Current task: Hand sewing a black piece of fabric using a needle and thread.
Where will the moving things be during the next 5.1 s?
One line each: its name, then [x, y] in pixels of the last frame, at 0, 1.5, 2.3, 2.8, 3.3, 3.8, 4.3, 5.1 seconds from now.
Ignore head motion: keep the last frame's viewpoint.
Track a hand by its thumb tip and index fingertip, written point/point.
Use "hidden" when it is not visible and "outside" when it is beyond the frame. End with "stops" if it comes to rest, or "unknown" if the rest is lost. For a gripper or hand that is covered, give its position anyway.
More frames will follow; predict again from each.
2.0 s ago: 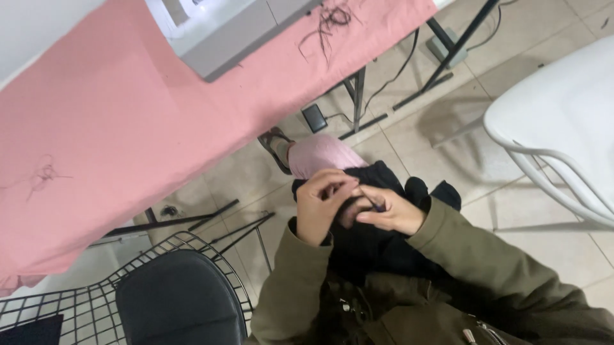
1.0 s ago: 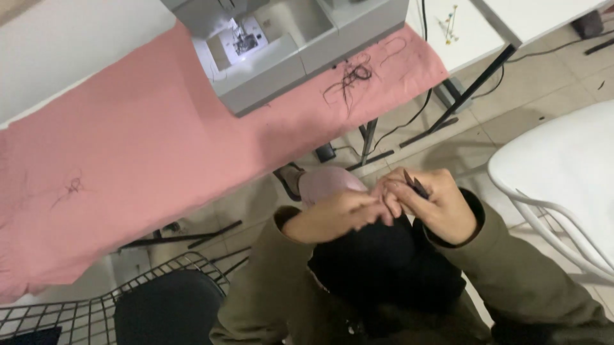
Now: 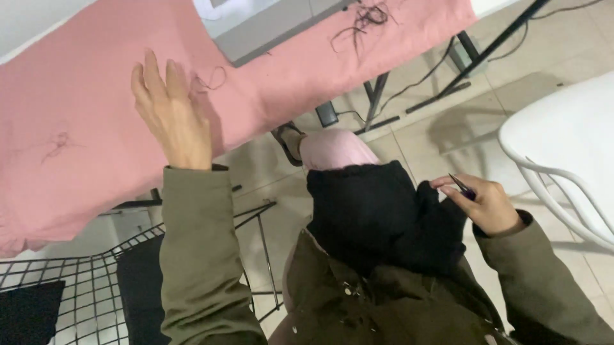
black fabric garment: [379, 218] [385, 231] [392, 234] [363, 237] [349, 238] [344, 233] [324, 240] [324, 240]
blue thread snips: [463, 188] outside [556, 184] [465, 203] [381, 220] [363, 222] [417, 207] [243, 94]
sewing needle with black thread: [208, 80] [208, 80] [208, 80] [208, 80] [208, 80] [208, 80] [208, 80] [210, 94]
left hand: [193, 92]/[182, 69] [177, 177]/[169, 177] [369, 255]/[365, 220] [353, 244]/[354, 234] [331, 230]/[330, 229] [346, 235]/[341, 221] [287, 171]/[286, 168] [193, 90]/[195, 91]
right hand: [443, 189]/[435, 179] [573, 167]/[580, 166] [512, 193]/[519, 186] [390, 202]/[385, 180] [370, 232]/[370, 217] [351, 229]/[353, 221] [411, 226]/[397, 215] [268, 101]/[249, 81]

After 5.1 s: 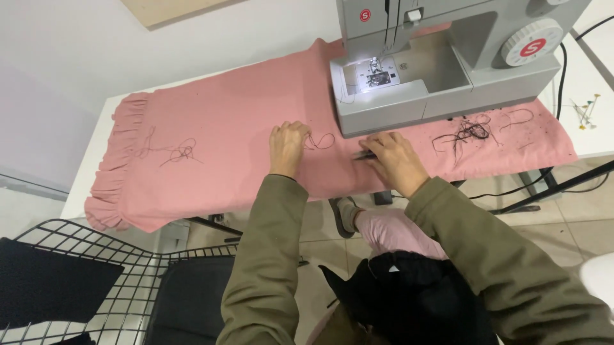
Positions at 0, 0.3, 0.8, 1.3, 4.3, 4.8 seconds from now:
blue thread snips: [366, 154] [368, 157] [385, 142] stops
sewing needle with black thread: [319, 141] [317, 141] [330, 146] [336, 157] hidden hidden
left hand: [307, 133]/[307, 134] [307, 133]/[306, 132] [328, 146]/[327, 140] [326, 164]/[327, 151] unknown
right hand: [371, 163]/[362, 143] [356, 157]/[356, 134] [333, 153]/[331, 137] [346, 152]/[342, 153] unknown

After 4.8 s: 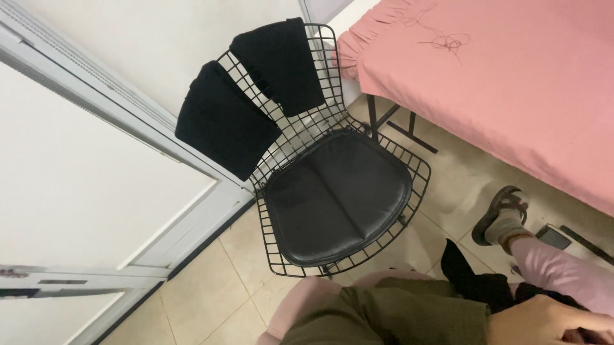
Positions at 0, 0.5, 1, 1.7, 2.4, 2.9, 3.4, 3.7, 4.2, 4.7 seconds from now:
black fabric garment: [499, 289] [499, 289] [499, 289] [499, 289] [499, 289] outside outside outside outside outside

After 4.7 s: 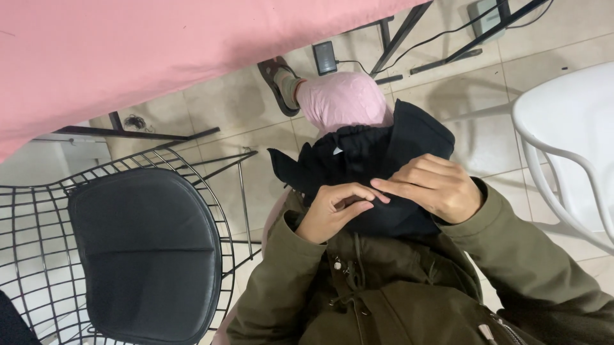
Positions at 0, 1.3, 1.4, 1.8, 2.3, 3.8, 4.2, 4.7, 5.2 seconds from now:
sewing needle with black thread: [373, 188] [381, 189] [382, 189] [381, 191] [382, 191] hidden [391, 193] [383, 189] [383, 191]
right hand: [397, 190]/[381, 180] [398, 188]/[387, 176] [397, 189]/[386, 177] [392, 190]/[387, 183] [394, 184]/[391, 183] [537, 192]/[530, 187] [409, 193]/[399, 184] [399, 186]/[390, 178] [399, 190]/[389, 181]

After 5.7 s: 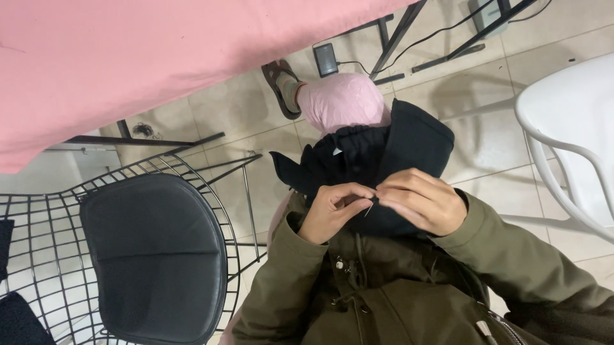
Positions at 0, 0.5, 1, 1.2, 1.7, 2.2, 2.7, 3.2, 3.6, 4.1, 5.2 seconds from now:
sewing needle with black thread: [369, 208] [379, 203] [389, 198] [393, 196] [380, 191] [373, 204] [381, 237] [384, 212] [386, 194] [382, 194] [374, 216]
right hand: [383, 205]/[381, 190] [484, 221]/[479, 219] outside/[599, 129] [410, 198]/[407, 186] [397, 187]/[386, 181] [390, 199]/[381, 191] [397, 254]/[386, 245] unknown

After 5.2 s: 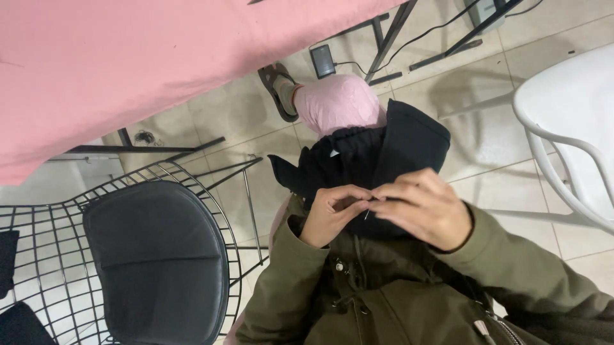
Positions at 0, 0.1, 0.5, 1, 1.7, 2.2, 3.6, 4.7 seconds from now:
sewing needle with black thread: [367, 213] [370, 213] [379, 207] [391, 201] [405, 196] hidden [379, 193] [368, 222]
right hand: [384, 209]/[375, 195] [377, 215]/[370, 203] [445, 316]/[430, 303] [399, 213]/[402, 209] [430, 196]/[426, 197] [613, 209]/[606, 217] [398, 191]/[385, 182] [382, 218]/[373, 208]

